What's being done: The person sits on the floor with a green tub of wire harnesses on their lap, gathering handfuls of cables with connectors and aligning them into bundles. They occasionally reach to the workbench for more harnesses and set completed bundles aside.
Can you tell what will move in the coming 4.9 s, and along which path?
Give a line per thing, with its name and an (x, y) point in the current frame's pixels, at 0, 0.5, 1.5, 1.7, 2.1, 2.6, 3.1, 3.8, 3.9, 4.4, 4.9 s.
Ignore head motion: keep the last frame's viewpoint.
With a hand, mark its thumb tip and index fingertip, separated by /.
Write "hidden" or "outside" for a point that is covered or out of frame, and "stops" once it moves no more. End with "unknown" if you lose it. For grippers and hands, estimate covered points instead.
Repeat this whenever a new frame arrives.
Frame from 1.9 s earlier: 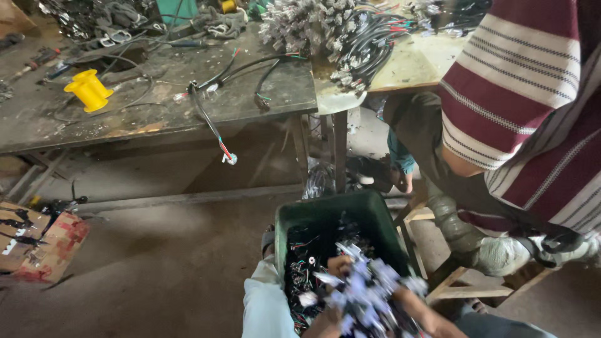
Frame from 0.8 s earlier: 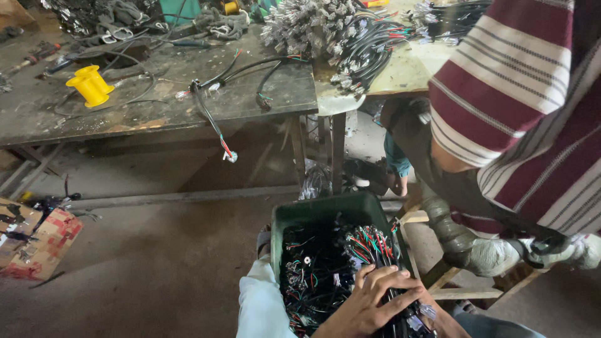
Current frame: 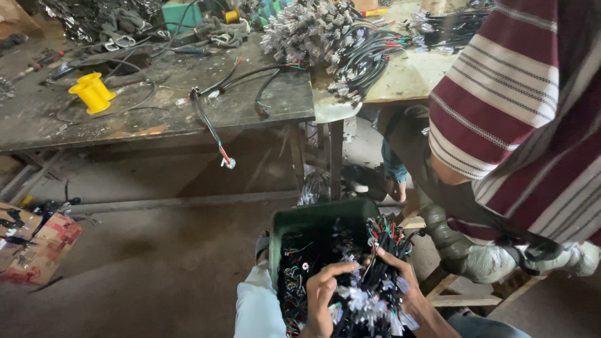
large bundle of black wire harnesses: (377, 282) (381, 292) (391, 296) (392, 300) (391, 302) (390, 306) (396, 312) (362, 308) (362, 304) (349, 301) (344, 308)
left hand: (335, 282)/(353, 267) (350, 287)/(357, 273) (342, 295)/(338, 291) (350, 302)/(347, 299) (342, 305)/(341, 298) (346, 309)/(344, 304) (352, 312)/(348, 307) (368, 312)/(367, 300) (371, 313)/(370, 298) (367, 312)/(364, 295) (356, 310)/(353, 297)
right hand: (382, 249)/(373, 255) (383, 259)/(374, 265) (407, 264)/(401, 267) (402, 269)/(396, 270) (414, 270)/(405, 272) (396, 275)/(390, 279) (402, 277)/(396, 277) (353, 332)/(357, 295) (352, 333)/(353, 299) outside/(351, 308) (373, 306)/(371, 298)

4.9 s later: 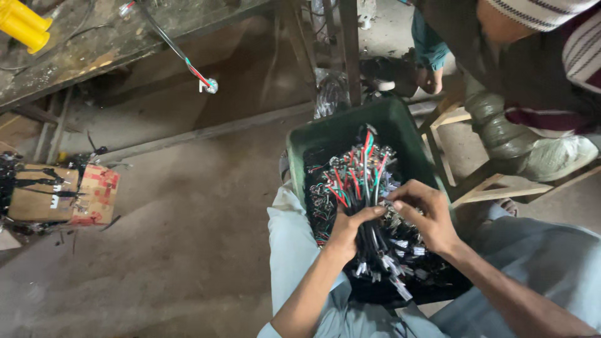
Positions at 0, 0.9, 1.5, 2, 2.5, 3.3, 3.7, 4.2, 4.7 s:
large bundle of black wire harnesses: (364, 211) (367, 212) (360, 215) (354, 214) (356, 213) (355, 211) (354, 211) (343, 204) (346, 207)
small bundle of black wire harnesses: hidden hidden (401, 205) (406, 199) (403, 205) (398, 214) (393, 217) (404, 206) (393, 215)
left hand: (377, 212)/(373, 200) (383, 224)/(377, 201) (371, 217)/(371, 207) (357, 211)/(366, 206) (358, 212)/(368, 210) (359, 206)/(365, 208) (357, 203)/(361, 207) (350, 201)/(354, 194) (352, 205)/(360, 200)
right hand: (394, 207)/(392, 199) (386, 207)/(388, 211) (400, 204)/(404, 209) (406, 195)/(404, 199) (383, 211)/(376, 216) (380, 220)/(387, 214) (377, 220)/(381, 220) (396, 203)/(395, 205) (384, 214)/(379, 221)

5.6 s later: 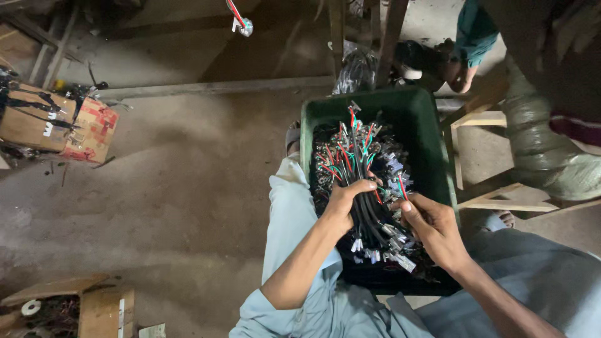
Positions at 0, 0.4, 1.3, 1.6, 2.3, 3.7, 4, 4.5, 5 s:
large bundle of black wire harnesses: (359, 188) (364, 189) (372, 198) (377, 204) (383, 205) (383, 205) (378, 201) (376, 205) (334, 185)
small bundle of black wire harnesses: (409, 207) (400, 211) (440, 199) (444, 202) (434, 203) (432, 205) (427, 203) (458, 203) (506, 197)
left hand: (373, 185)/(370, 175) (379, 190)/(374, 175) (380, 199)/(389, 189) (388, 201)/(393, 191) (398, 206)/(394, 191) (405, 211)/(397, 192) (400, 207)/(396, 191) (386, 215)/(393, 202) (341, 180)/(350, 172)
right hand: (403, 205)/(393, 209) (391, 214)/(394, 214) (429, 190)/(433, 203) (413, 202)/(415, 198) (412, 202)/(411, 204) (424, 197)/(417, 197) (420, 198)/(405, 200) (444, 182)/(445, 198) (492, 175)/(494, 179)

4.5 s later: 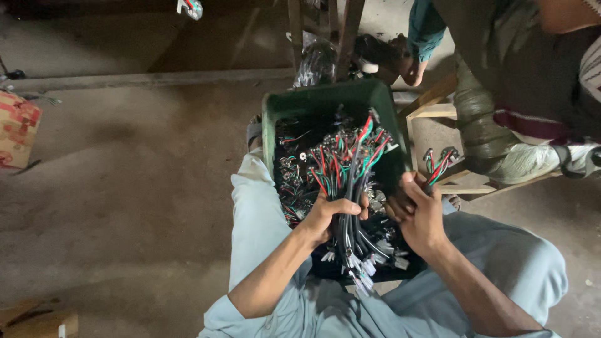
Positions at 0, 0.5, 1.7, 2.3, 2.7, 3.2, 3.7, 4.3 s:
large bundle of black wire harnesses: (346, 199) (303, 181) (347, 206) (336, 195) (343, 200) (350, 199) (359, 206) (349, 201)
small bundle of black wire harnesses: (421, 192) (461, 185) (469, 182) (447, 189) (430, 191) (440, 188) (420, 196) (415, 201)
left hand: (356, 209)/(361, 196) (310, 176)/(318, 168) (354, 226)/(367, 198) (353, 204)/(351, 186) (362, 216)/(359, 188) (370, 209)/(366, 200) (380, 215)/(378, 195) (361, 202)/(362, 196)
right hand: (408, 173)/(409, 189) (448, 165)/(450, 169) (455, 164)/(459, 172) (429, 172)/(427, 176) (420, 172)/(409, 179) (445, 166)/(434, 174) (399, 184)/(396, 182) (407, 186)/(399, 184)

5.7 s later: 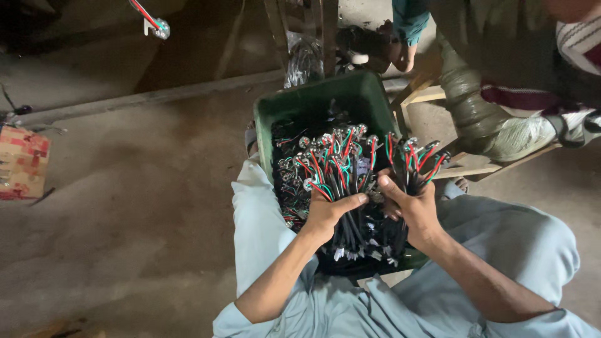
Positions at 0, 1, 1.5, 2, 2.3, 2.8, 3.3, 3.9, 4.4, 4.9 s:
large bundle of black wire harnesses: (343, 195) (344, 199) (340, 201) (348, 200) (356, 201) (344, 199) (339, 199) (332, 195) (340, 196) (338, 195)
small bundle of black wire harnesses: (409, 190) (410, 187) (406, 187) (415, 185) (434, 180) (394, 191) (395, 189) (388, 191) (397, 190) (421, 183)
left hand: (362, 199)/(355, 178) (363, 197)/(358, 181) (363, 195)/(355, 181) (369, 197)/(367, 187) (377, 200)/(376, 191) (364, 195)/(363, 184) (358, 194)/(354, 184) (351, 186)/(341, 175) (348, 182)/(349, 181) (353, 192)/(350, 183)
right hand: (382, 181)/(381, 177) (399, 166)/(398, 177) (376, 189)/(376, 180) (387, 178)/(394, 179) (407, 168)/(412, 174) (367, 188)/(371, 186) (364, 190)/(370, 190) (365, 187)/(373, 196) (378, 183)/(378, 188) (403, 169)/(406, 183)

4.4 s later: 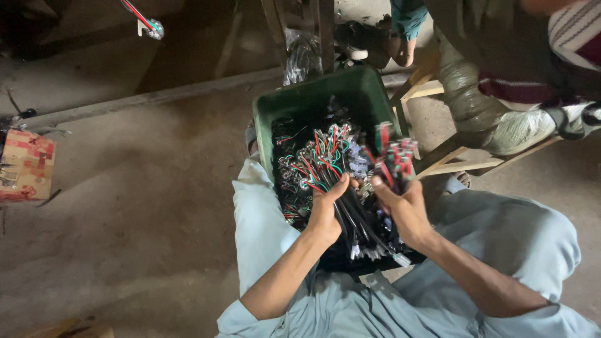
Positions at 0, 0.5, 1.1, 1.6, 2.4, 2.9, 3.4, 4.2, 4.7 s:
large bundle of black wire harnesses: (338, 192) (335, 191) (344, 196) (343, 199) (348, 204) (343, 197) (350, 203) (350, 199) (315, 184)
small bundle of black wire harnesses: (394, 186) (419, 178) (427, 177) (426, 179) (405, 186) (446, 173) (407, 186) (447, 168) (473, 165)
left hand: (346, 178)/(347, 177) (350, 189)/(347, 179) (360, 193)/(356, 183) (365, 197)/(356, 184) (364, 205)/(364, 198) (360, 190)/(360, 191) (367, 198)/(369, 200) (352, 191)/(368, 189) (324, 172)/(324, 164)
right hand: (375, 179)/(376, 184) (401, 165)/(404, 178) (407, 164)/(411, 176) (392, 176)/(395, 173) (375, 182)/(384, 183) (420, 153)/(427, 158) (382, 177)/(380, 172) (473, 133)/(454, 143) (496, 130)/(487, 150)

